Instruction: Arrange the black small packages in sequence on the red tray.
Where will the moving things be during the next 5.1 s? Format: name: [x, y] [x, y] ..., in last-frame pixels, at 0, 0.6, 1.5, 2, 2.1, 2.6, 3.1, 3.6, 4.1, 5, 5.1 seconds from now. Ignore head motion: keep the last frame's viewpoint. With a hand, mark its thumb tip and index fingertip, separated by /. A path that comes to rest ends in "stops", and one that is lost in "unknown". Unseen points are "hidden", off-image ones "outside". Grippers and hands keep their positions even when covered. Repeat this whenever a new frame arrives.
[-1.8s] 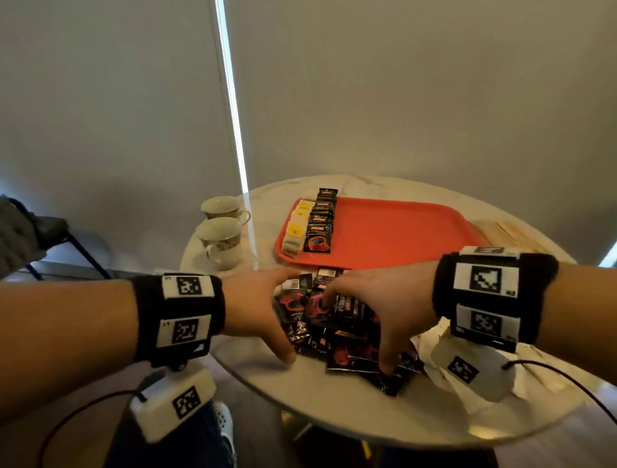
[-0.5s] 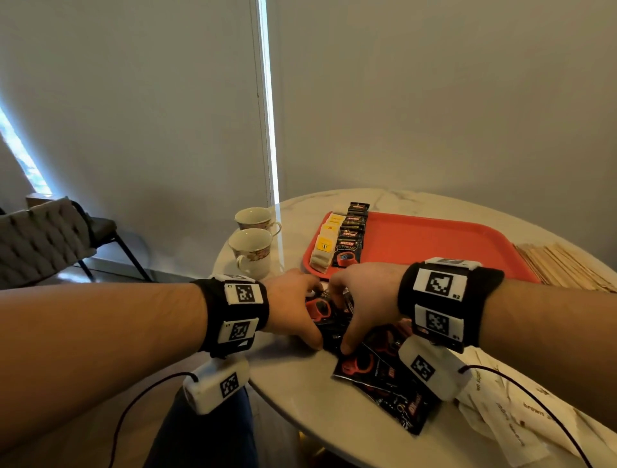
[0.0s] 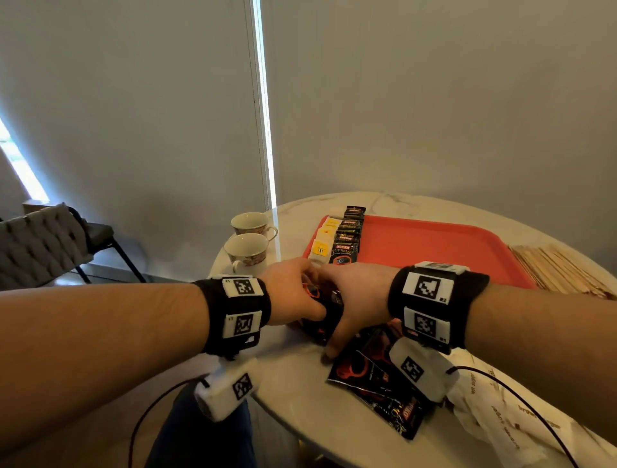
bunch of black coffee sachets: [325, 309] [324, 255] [341, 237] [352, 219] [354, 214] [372, 208] [376, 210] [380, 198] [367, 207] [340, 201] [336, 200]
left hand: [323, 314]/[322, 281] [322, 282]/[312, 248] [327, 269]/[324, 254] [347, 259]/[329, 222] [348, 255]/[331, 221] [358, 203]/[345, 181] [372, 205]/[357, 197] [376, 185]/[392, 190] [367, 201]/[379, 199] [359, 203]/[360, 203] [362, 202]/[361, 202]
right hand: [324, 357]/[303, 282] [331, 269]/[323, 249] [337, 242]/[338, 221] [350, 221]/[347, 206] [351, 220]/[346, 208] [363, 205]/[355, 195] [380, 190]/[364, 193] [380, 195]/[375, 191] [374, 202]/[358, 181] [364, 205]/[364, 194] [367, 204]/[365, 195]

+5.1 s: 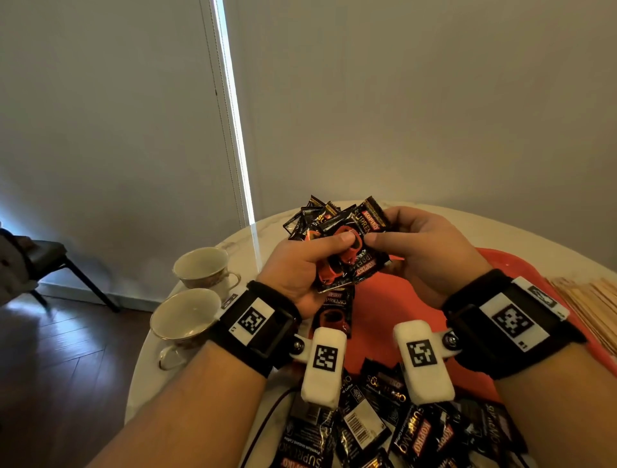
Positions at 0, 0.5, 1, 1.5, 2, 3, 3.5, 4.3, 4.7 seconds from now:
bunch of black coffee sachets: [321, 238] [317, 233] [287, 214] [288, 217] [304, 221] [269, 260] [257, 251] [253, 259] [262, 255]
black coffee sachet: [357, 234] [352, 228] [360, 296] [334, 313] [332, 313] [326, 328] [326, 328] hidden hidden
black coffee sachet: hidden hidden [309, 211] [313, 213] [329, 220] [327, 262] [322, 258] [333, 326] [332, 323]
left hand: [359, 243]/[357, 235] [348, 250]/[353, 234] [302, 212]/[301, 209] [303, 211]/[303, 207] [320, 221]/[318, 218] [308, 262]/[310, 259] [299, 287]/[295, 270] [278, 270]/[269, 263] [286, 267]/[277, 259]
right hand: [366, 241]/[363, 226] [372, 219]/[373, 223] [367, 287]/[373, 284] [346, 312]/[354, 294] [340, 297]/[353, 292] [364, 258]/[343, 253] [337, 237]/[332, 239] [346, 322]/[350, 316] [352, 319]/[357, 321]

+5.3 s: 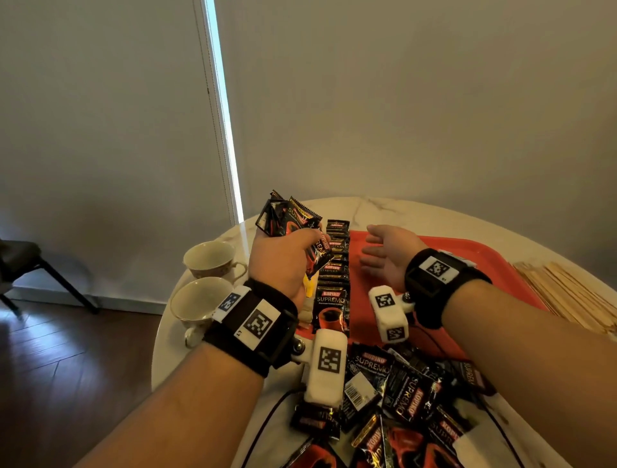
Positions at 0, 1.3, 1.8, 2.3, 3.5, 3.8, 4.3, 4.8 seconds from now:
bunch of black coffee sachets: [294, 225] [315, 220] [310, 214] [320, 218] [297, 211] [300, 211] [310, 218] [313, 217]
black coffee sachet: hidden hidden [342, 231] [361, 230] [360, 233] [359, 233] [360, 233] hidden
left hand: [324, 231]/[306, 224] [328, 222]/[319, 218] [334, 216]/[328, 218] [345, 236]/[344, 234] [318, 218]/[316, 216] [321, 218]/[320, 217] [334, 230]/[331, 226] [333, 213]/[336, 217]
right hand: [364, 230]/[361, 242] [360, 201]/[353, 220] [351, 232]/[348, 224] [366, 207]/[362, 213] [367, 240]/[372, 241] [367, 239]/[372, 241] [376, 225]/[375, 226] [358, 216]/[360, 215]

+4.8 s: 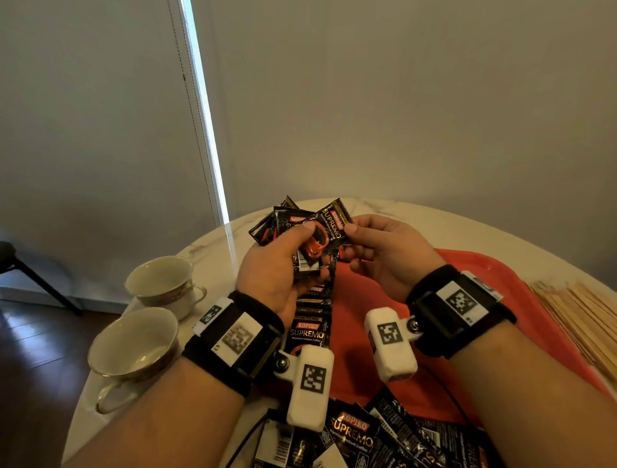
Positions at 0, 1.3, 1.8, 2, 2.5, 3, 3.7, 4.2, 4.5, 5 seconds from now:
bunch of black coffee sachets: [287, 230] [273, 225] [274, 226] [286, 230] [295, 229] [303, 223] [299, 226] [269, 220] [270, 217] [277, 222]
black coffee sachet: [325, 230] [349, 251] [348, 252] [348, 252] [348, 252] [348, 252] [348, 252] [348, 252] hidden hidden
black coffee sachet: hidden [283, 231] [286, 232] [297, 240] [338, 243] [332, 242] [346, 249] [372, 249] [353, 260] [350, 261]
black coffee sachet: hidden hidden hidden hidden hidden hidden [306, 232] [271, 221] [273, 220] [280, 222]
left hand: [312, 226]/[316, 230] [305, 239]/[300, 235] [304, 240]/[299, 237] [307, 242]/[314, 243] [323, 235]/[323, 234] [338, 230]/[339, 228] [332, 264]/[329, 238] [297, 233]/[291, 225] [297, 231]/[290, 221] [304, 236]/[301, 228]
right hand: [344, 229]/[346, 228] [362, 253]/[364, 253] [365, 248]/[364, 244] [370, 231]/[369, 231] [345, 236]/[351, 239] [341, 226]/[333, 233] [362, 216]/[350, 228] [385, 255]/[384, 250] [368, 264]/[369, 264] [364, 260]/[365, 262]

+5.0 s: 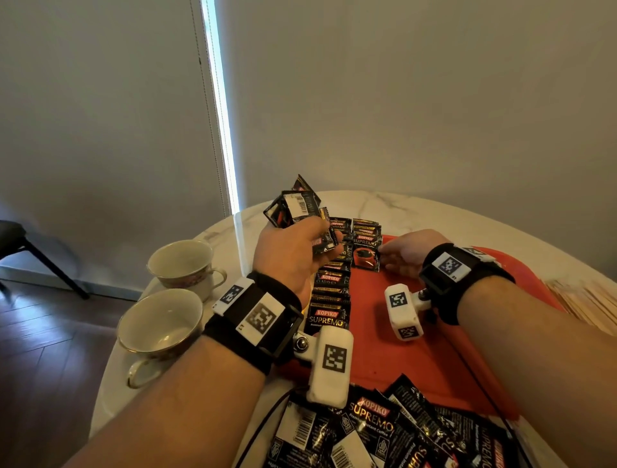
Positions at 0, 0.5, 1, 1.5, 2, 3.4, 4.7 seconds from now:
bunch of black coffee sachets: [299, 209] [328, 220] [315, 217] [325, 212] [321, 211] [313, 218] [333, 228]
black coffee sachet: [302, 209] [354, 242] [359, 226] [362, 237] [356, 233] [367, 258] hidden
black coffee sachet: hidden hidden [321, 203] [337, 206] [333, 205] [310, 204] [379, 247]
left hand: [325, 224]/[323, 216] [369, 249]/[365, 231] [336, 214]/[340, 218] [359, 249]/[354, 236] [353, 237]/[350, 228] [334, 225]/[336, 227] [377, 258]/[373, 240]
right hand: [380, 251]/[381, 253] [360, 235]/[364, 238] [370, 233]/[369, 213] [374, 230]/[374, 207] [368, 226]/[371, 223] [377, 245]/[382, 254] [382, 218]/[401, 235]

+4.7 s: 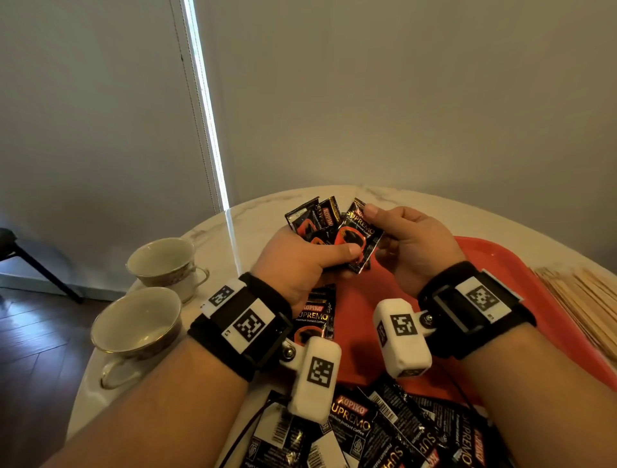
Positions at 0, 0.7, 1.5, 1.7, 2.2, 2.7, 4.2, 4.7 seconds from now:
bunch of black coffee sachets: [314, 221] [291, 214] [292, 215] [291, 214] [297, 213] [295, 212] [291, 216] [306, 222]
black coffee sachet: [356, 236] [366, 257] [351, 265] [351, 265] [351, 265] [351, 265] hidden hidden
black coffee sachet: hidden hidden hidden hidden [332, 228] [338, 212] [355, 271] [355, 272]
left hand: [359, 250]/[355, 231] [318, 224]/[312, 219] [318, 225]/[312, 220] [313, 226]/[308, 219] [331, 223]/[325, 224] [336, 226]/[332, 224] [308, 219]/[305, 220] [335, 214]/[338, 220]
right hand: [365, 209]/[384, 225] [377, 259]/[384, 253] [372, 253]/[373, 256] [355, 257]/[352, 268] [353, 218]/[355, 218] [364, 197]/[361, 198] [374, 257]/[372, 261] [356, 217]/[359, 214]

